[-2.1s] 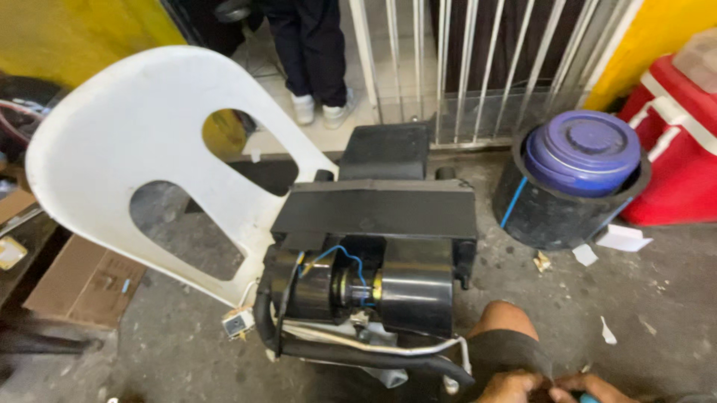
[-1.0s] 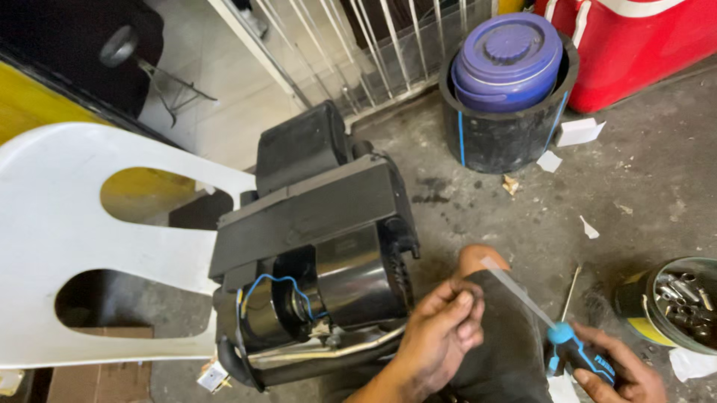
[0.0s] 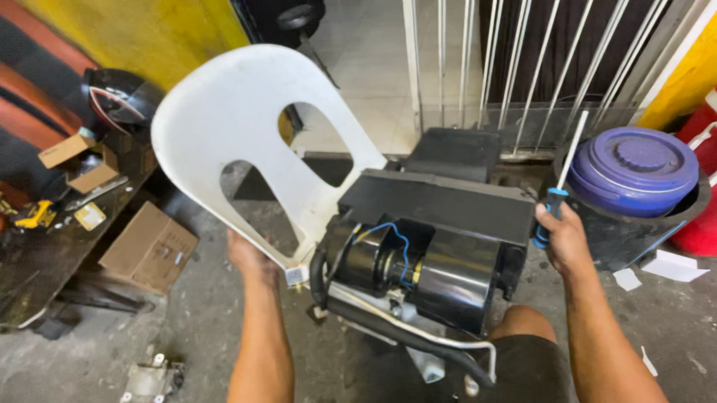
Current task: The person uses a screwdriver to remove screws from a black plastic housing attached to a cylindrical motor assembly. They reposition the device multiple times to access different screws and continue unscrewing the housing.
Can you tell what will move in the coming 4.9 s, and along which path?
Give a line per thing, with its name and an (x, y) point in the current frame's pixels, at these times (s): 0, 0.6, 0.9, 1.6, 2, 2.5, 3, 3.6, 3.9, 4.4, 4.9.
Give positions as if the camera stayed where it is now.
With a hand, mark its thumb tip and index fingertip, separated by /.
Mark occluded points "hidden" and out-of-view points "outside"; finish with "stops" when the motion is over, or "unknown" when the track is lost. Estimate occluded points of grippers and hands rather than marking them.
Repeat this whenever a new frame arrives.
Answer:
blue and black screwdriver: (557, 194) (518, 252) (539, 248) (493, 251) (494, 313) outside (554, 399) outside (544, 398) (561, 357) (563, 328)
black blower motor housing: (431, 233) (395, 236) (403, 221) (384, 216) (398, 213) stops
white plastic chair: (286, 170) (303, 150) (304, 147) (305, 142) (316, 129) stops
small dark screw: hidden hidden hidden hidden hidden (510, 306) (499, 303) (495, 312) (493, 302) (494, 267) (495, 234)
left hand: (237, 227)/(242, 219) (234, 165)/(235, 172) (268, 245)/(274, 252) (389, 271)/(380, 276) (433, 309)/(435, 310) (502, 316)/(504, 308) (492, 291)/(494, 298) (491, 306)/(495, 304) (487, 294)/(490, 295) (479, 168)/(462, 171) (515, 179)/(488, 187)
right hand: (539, 208)/(540, 209) (488, 266)/(496, 260) (507, 244)/(511, 248) (467, 264)/(471, 249) (490, 330)/(487, 327) outside outside/(569, 396) outside outside (567, 391)/(581, 365) (565, 356)/(576, 332)

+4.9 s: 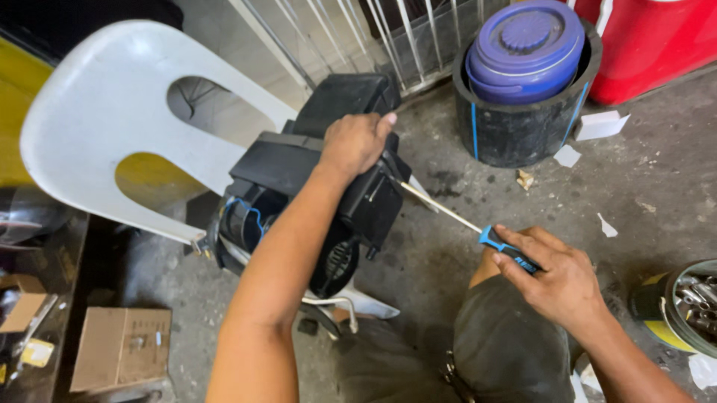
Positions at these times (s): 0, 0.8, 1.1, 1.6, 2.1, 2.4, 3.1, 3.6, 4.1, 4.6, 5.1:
blue and black screwdriver: (487, 235) (482, 194) (487, 197) (485, 202) (495, 192) (494, 194) (495, 190) (489, 191) (496, 189) (494, 202) (493, 199)
left hand: (392, 117)/(376, 136) (395, 125)/(378, 143) (396, 124)/(379, 143) (399, 124)/(383, 142) stops
right hand: (498, 259)/(500, 232) (523, 228)/(492, 194) (519, 215)/(516, 153) (546, 219)/(580, 162) (569, 191)/(567, 173) (570, 191)/(571, 192) (554, 177)/(554, 179) (548, 198)/(561, 175) (552, 183)/(561, 188) (530, 192)/(540, 213) (528, 212)/(542, 192)

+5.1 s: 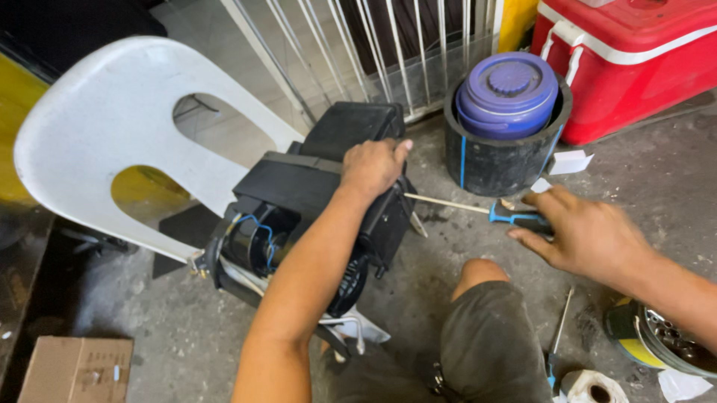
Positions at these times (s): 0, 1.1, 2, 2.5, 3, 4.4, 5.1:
left hand: (410, 141)/(394, 153) (416, 150)/(393, 160) (424, 150)/(403, 161) (409, 148)/(398, 156) (409, 151)/(398, 150) (353, 135)/(362, 128) (363, 126)/(373, 136)
right hand: (527, 225)/(537, 208) (508, 226)/(505, 203) (500, 216)/(504, 204) (501, 221)/(520, 214) (520, 197)/(518, 190) (557, 201)/(566, 181) (552, 197)/(558, 194)

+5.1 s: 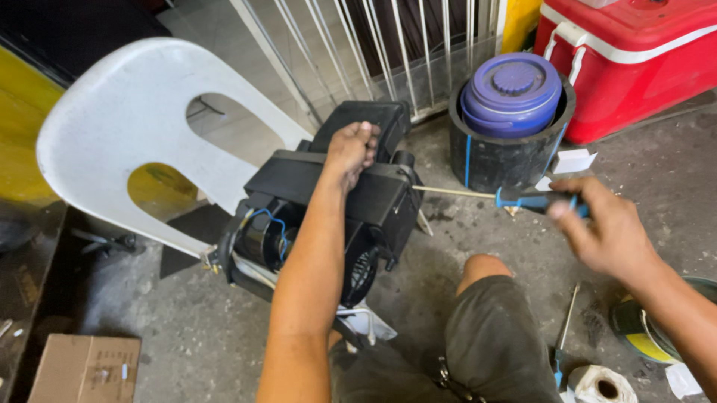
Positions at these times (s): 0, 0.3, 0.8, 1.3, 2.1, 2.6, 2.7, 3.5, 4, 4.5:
blue and black screwdriver: (500, 198) (498, 199) (495, 200) (499, 199) (498, 202) (496, 204) (496, 200) (503, 194) (499, 208) (498, 218)
left hand: (369, 122)/(378, 133) (377, 125)/(378, 138) (374, 133)/(384, 133) (376, 133)/(386, 135) (384, 133)/(389, 137) (386, 132)/(387, 144) (385, 133)/(386, 143) (391, 137)/(388, 147) stops
right hand: (557, 188)/(562, 185) (555, 213)/(566, 188) (555, 187)/(557, 200) (552, 186)/(550, 194) (516, 200)/(522, 209) (516, 197)/(530, 206) (518, 214)/(531, 193) (521, 199)/(527, 187) (545, 221)/(517, 207) (513, 245)/(511, 215)

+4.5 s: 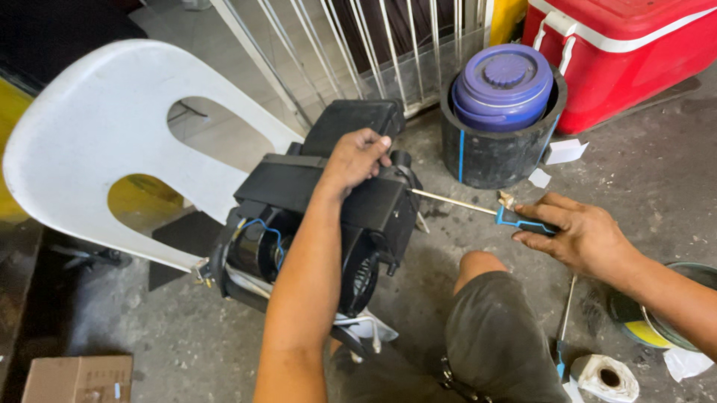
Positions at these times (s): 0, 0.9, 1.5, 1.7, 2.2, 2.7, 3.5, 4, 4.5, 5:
blue and black screwdriver: (500, 215) (495, 202) (498, 213) (489, 210) (480, 205) (487, 221) (490, 254) (496, 225) (497, 217) (497, 222)
small dark screw: hidden hidden (406, 140) (402, 137) (393, 134) (400, 151) (398, 213) hidden hidden hidden
left hand: (388, 140)/(386, 151) (403, 146)/(400, 152) (393, 129)/(399, 135) (394, 129)/(399, 135) (384, 124)/(393, 133) (390, 145)/(404, 137) (395, 176)/(391, 156) (422, 203)/(425, 189) (422, 215)/(421, 214) (426, 214)/(423, 211)
right hand: (516, 242)/(512, 211) (508, 220)/(503, 193) (503, 236)/(514, 208) (493, 235)/(505, 207) (484, 229)/(495, 203) (499, 244)/(501, 223) (500, 275)/(502, 246) (515, 230)/(513, 203) (565, 219)/(563, 185) (557, 224)/(556, 208)

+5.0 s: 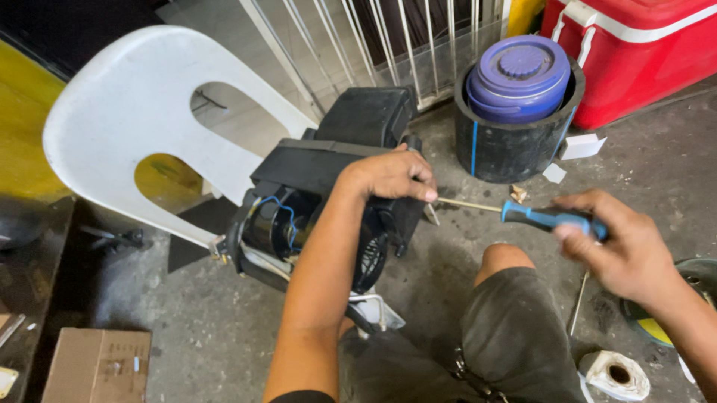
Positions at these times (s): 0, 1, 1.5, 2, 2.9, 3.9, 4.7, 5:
right hand: (567, 212)/(566, 197) (541, 253)/(540, 219) (545, 236)/(549, 203) (545, 227)/(549, 192) (555, 225)/(564, 191) (557, 204)/(561, 212) (550, 210)/(553, 217) (561, 206)/(557, 190)

